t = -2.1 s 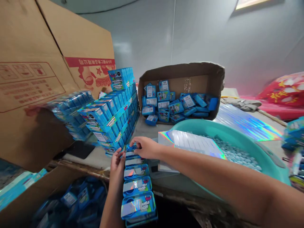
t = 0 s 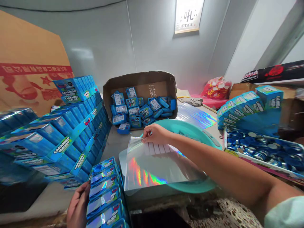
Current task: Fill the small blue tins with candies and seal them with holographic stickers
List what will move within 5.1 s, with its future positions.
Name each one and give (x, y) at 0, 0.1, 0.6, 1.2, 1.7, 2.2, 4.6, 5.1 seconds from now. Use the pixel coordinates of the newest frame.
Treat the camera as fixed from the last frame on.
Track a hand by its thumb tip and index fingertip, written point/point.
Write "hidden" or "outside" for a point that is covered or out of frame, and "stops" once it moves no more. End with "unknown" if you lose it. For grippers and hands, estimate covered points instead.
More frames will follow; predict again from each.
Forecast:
display tray of blue tins: (105, 194) (105, 194) (106, 195) (106, 198) (106, 198) (106, 200) (107, 207) (107, 206)
right hand: (143, 142)/(144, 140) (142, 142)/(144, 140) (142, 141)/(140, 140) (142, 141)/(141, 141) (141, 140)/(140, 140) (141, 140)/(139, 141) (149, 157)/(145, 141) (148, 158)/(141, 146)

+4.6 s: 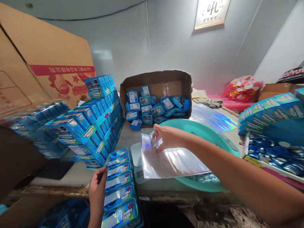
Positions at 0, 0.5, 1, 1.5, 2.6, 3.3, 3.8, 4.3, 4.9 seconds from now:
holographic sticker sheet: (171, 159) (171, 159) (170, 156) (170, 157) (171, 158) (173, 153) stops
holographic sticker strip: (156, 141) (158, 142) (157, 140) (155, 142) (154, 141) (124, 143) (101, 144) (104, 141) (108, 157)
left hand: (109, 170)/(105, 169) (109, 170)/(105, 169) (109, 170)/(106, 169) (109, 169)/(106, 169) (110, 169)/(106, 169) (101, 161)/(91, 145) (96, 139)/(93, 140) (106, 141)/(96, 142) (106, 153)/(90, 159)
right hand: (160, 151)/(156, 136) (159, 152)/(152, 140) (157, 151)/(160, 145) (158, 152)/(159, 141) (156, 139)/(160, 140) (96, 162)/(99, 160) (104, 146)/(110, 136) (109, 147)/(109, 148) (109, 150)/(114, 153)

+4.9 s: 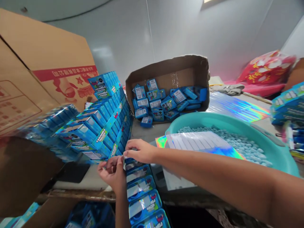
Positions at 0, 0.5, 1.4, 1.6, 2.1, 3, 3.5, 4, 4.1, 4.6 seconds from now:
left hand: (121, 157)/(106, 164) (119, 158)/(110, 165) (120, 159)/(115, 169) (120, 160)/(115, 168) (121, 159)/(116, 168) (116, 161)/(113, 170) (115, 160)/(114, 168) (121, 159)/(116, 167) (121, 159)/(116, 168) (123, 159)/(119, 166)
right hand: (125, 154)/(130, 157) (130, 152)/(134, 155) (131, 154)/(136, 157) (131, 153)/(135, 156) (132, 153)/(137, 156) (134, 148)/(137, 155) (127, 150)/(136, 157) (130, 154)/(136, 157) (131, 155)/(136, 157) (129, 156)/(134, 154)

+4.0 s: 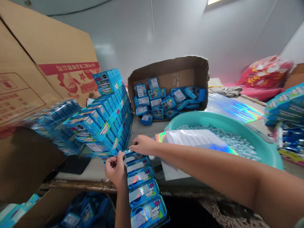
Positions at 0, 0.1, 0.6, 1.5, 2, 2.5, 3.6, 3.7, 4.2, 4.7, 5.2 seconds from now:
display tray of blue tins: (142, 182) (142, 182) (142, 182) (142, 182) (140, 181) (139, 179) (132, 143) (132, 142) (133, 143) hidden hidden
display tray of blue tins: (99, 118) (99, 118) (99, 118) (99, 118) hidden hidden (98, 113) (97, 114) (97, 118) (126, 128) (122, 133)
holographic sticker strip: (127, 152) (127, 152) (127, 152) (127, 152) (130, 150) (131, 146) hidden hidden hidden hidden hidden
left hand: (121, 152)/(117, 160) (121, 152)/(117, 160) (124, 152)/(119, 159) (120, 154)/(122, 155) (123, 193)/(123, 182) (151, 206)/(128, 192) (104, 122)/(53, 116) (104, 123)/(52, 116) (105, 132)/(49, 120) (144, 147)/(103, 141) (135, 150)/(105, 144)
right hand: (130, 148)/(135, 151) (131, 149)/(136, 151) (129, 149)/(134, 148) (130, 149)/(130, 149) (135, 145)/(131, 145) (135, 135)/(133, 134) (135, 133)/(133, 132) (134, 132)/(133, 131) (134, 127)/(134, 128) unknown

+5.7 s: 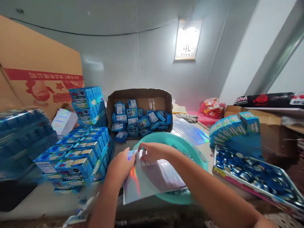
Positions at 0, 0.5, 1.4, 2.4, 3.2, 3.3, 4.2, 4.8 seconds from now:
holographic sticker sheet: (152, 176) (154, 170) (152, 178) stops
left hand: (134, 152)/(130, 146) (130, 159)/(129, 150) (127, 163)/(129, 155) (127, 163)/(128, 155) (128, 163)/(129, 158) stops
right hand: (144, 158)/(140, 153) (138, 154)/(130, 151) (135, 154)/(130, 154) stops

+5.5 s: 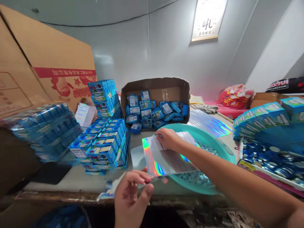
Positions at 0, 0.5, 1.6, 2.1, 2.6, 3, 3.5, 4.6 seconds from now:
holographic sticker strip: (156, 179) outside (115, 114) (116, 125) (109, 115) (115, 118) (116, 123) (111, 120)
left hand: (148, 181)/(144, 183) outside/(92, 192) (115, 117)/(113, 124) (110, 125)/(109, 124) (109, 114)/(112, 124) (114, 119)/(109, 126) (114, 123)/(110, 129) (86, 137)/(84, 126)
right hand: (158, 136)/(155, 135) outside (117, 114)/(118, 115) (121, 124)/(127, 121) (118, 110)/(126, 116) (120, 120)/(126, 120) (120, 126)/(126, 127) (136, 128)/(136, 127)

